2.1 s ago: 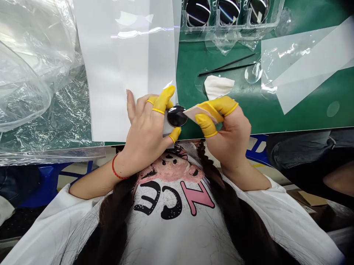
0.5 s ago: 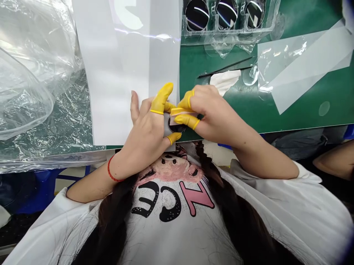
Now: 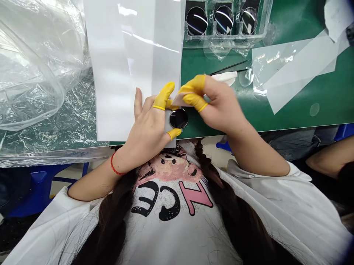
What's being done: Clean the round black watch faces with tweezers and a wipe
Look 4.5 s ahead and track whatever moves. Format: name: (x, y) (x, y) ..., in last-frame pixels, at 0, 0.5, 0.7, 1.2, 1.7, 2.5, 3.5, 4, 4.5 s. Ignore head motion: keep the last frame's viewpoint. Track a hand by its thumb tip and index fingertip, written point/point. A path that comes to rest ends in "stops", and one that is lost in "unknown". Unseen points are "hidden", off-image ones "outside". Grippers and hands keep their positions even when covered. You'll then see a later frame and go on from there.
small yellow-edged squeegee card: (181, 98) (171, 103) (178, 101) (174, 128) (180, 119) (197, 110) (200, 114) (195, 103) (207, 120)
left hand: (180, 126)/(176, 88) (179, 127)/(176, 95) (180, 127)/(177, 93) (170, 120)/(182, 108) (178, 123)/(183, 108) (177, 125)/(179, 107) (177, 126)/(178, 104) (177, 126)/(184, 101) (178, 129)/(185, 94)
right hand: (182, 96)/(180, 100) (172, 100)/(170, 105) (177, 106)/(172, 108) (183, 134)/(173, 137) (192, 126)/(177, 128) (202, 113)/(201, 118) (204, 115)/(203, 119) (192, 102)/(194, 106) (221, 81)/(220, 77)

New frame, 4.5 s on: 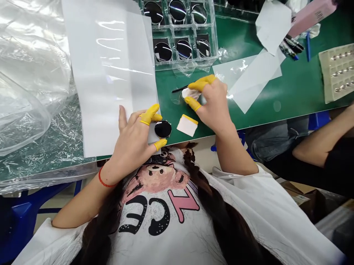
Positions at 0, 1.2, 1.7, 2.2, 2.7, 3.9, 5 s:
round black watch face: (163, 129) (163, 129) (162, 129) (162, 24) hidden hidden hidden
round black watch face: hidden hidden hidden hidden hidden (166, 141) (156, 134)
white cloth wipe: (191, 94) (175, 129) (177, 124) (212, 105) (195, 107) (201, 107) (149, 146)
left hand: (161, 137)/(161, 107) (159, 136)/(161, 114) (158, 136)/(161, 116) (160, 44)/outside outside (176, 153)/(168, 119) (164, 148)/(159, 123)
right hand: (190, 93)/(191, 90) (176, 130)/(170, 131) (177, 122)/(174, 122) (310, 98)/(298, 95) (196, 122)/(189, 121) (167, 139)/(167, 134) (159, 145)/(147, 149)

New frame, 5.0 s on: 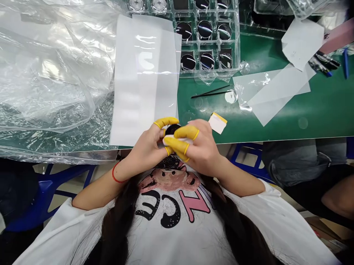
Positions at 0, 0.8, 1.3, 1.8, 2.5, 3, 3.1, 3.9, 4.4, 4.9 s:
round black watch face: (173, 132) (176, 136) (144, 113) (142, 130) (156, 135) (169, 131) stops
white cloth wipe: (168, 140) (191, 125) (189, 129) hidden hidden hidden hidden (221, 95) stops
black tweezers: (211, 92) (211, 92) (211, 92) (211, 92) (232, 84) (205, 90) (204, 89) (200, 86) (233, 86) (221, 113)
clear round protective film: hidden hidden hidden hidden hidden hidden (167, 104) (165, 103) (189, 99) (171, 134)
left hand: (178, 147)/(176, 123) (183, 148)/(181, 126) (162, 127)/(144, 103) (145, 138)/(144, 121) (157, 140)/(159, 124) (163, 135)/(171, 124) (164, 136)/(171, 124) (164, 137)/(172, 125) (164, 136)/(171, 124) (172, 139)/(170, 119)
right hand: (174, 142)/(164, 144) (194, 130)/(184, 125) (198, 129)/(194, 120) unknown

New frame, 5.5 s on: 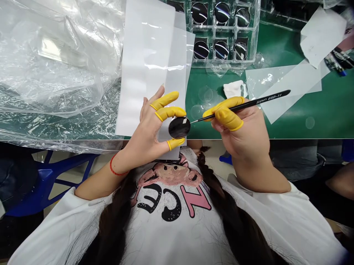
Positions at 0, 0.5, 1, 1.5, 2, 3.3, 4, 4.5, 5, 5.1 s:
round black watch face: (179, 127) (180, 128) (182, 123) (187, 120) stops
small yellow-edged squeegee card: (225, 118) (225, 118) (225, 118) (226, 115) (195, 122) (187, 111) (191, 104) (185, 119) (187, 134) (201, 123)
black tweezers: (242, 106) (238, 106) (268, 87) (225, 88) stops
clear round protective film: (181, 127) (183, 127) (182, 123) (187, 121) hidden hidden hidden hidden hidden hidden
left hand: (183, 137)/(184, 116) (186, 138)/(186, 117) (186, 133)/(187, 113) (181, 130)/(190, 100) (186, 130)/(190, 102) (188, 126)/(192, 97) (187, 127)/(193, 96) (186, 128)/(192, 100) stops
right hand: (216, 109)/(211, 116) (214, 106)/(211, 116) (238, 89)/(227, 96) (219, 119)/(230, 111) (190, 124)/(190, 125) (183, 111)/(190, 116) (190, 105)/(191, 111) (193, 121)/(185, 122) (197, 134)/(189, 134) (203, 126)/(195, 122)

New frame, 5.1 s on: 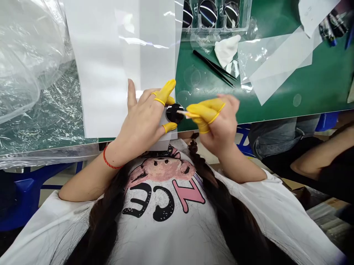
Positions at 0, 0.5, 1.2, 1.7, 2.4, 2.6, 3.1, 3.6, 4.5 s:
round black watch face: (175, 113) (175, 112) (173, 114) (173, 113) (172, 112) (173, 112) (175, 112) (175, 112) (191, 113)
small yellow-edged squeegee card: (188, 114) (181, 129) (196, 115) (187, 116) (187, 106) (190, 100) (189, 115) (188, 124) (205, 92)
left hand: (172, 120)/(176, 85) (174, 122)/(177, 89) (178, 122)/(169, 102) (178, 123)/(168, 104) (179, 124)/(168, 104) (176, 124)/(170, 101) (166, 121)/(182, 96) (171, 119)/(178, 97) (186, 128)/(200, 89)
right hand: (191, 116)/(182, 113) (185, 130)/(177, 129) (193, 112)/(194, 111) (189, 113)/(187, 112) (186, 108)/(184, 107) (186, 100)/(185, 100) (195, 111)/(186, 113) (188, 124)/(185, 130) (183, 110)/(186, 124)

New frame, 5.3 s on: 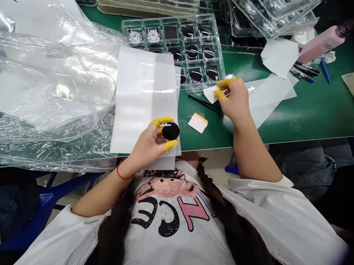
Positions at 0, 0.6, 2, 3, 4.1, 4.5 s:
round black watch face: (170, 131) (171, 131) (173, 130) (175, 130) (178, 145) (178, 135)
white cloth wipe: (212, 93) (175, 126) (186, 99) stops
left hand: (178, 142)/(172, 122) (177, 141)/(171, 123) (182, 142)/(172, 122) (183, 141)/(173, 122) (188, 158)/(177, 132) (189, 149)/(177, 127)
right hand: (217, 89)/(219, 86) (183, 124)/(183, 123) (176, 134)/(176, 129) (176, 134)/(177, 130) (183, 158)/(179, 143) (183, 143)/(178, 136)

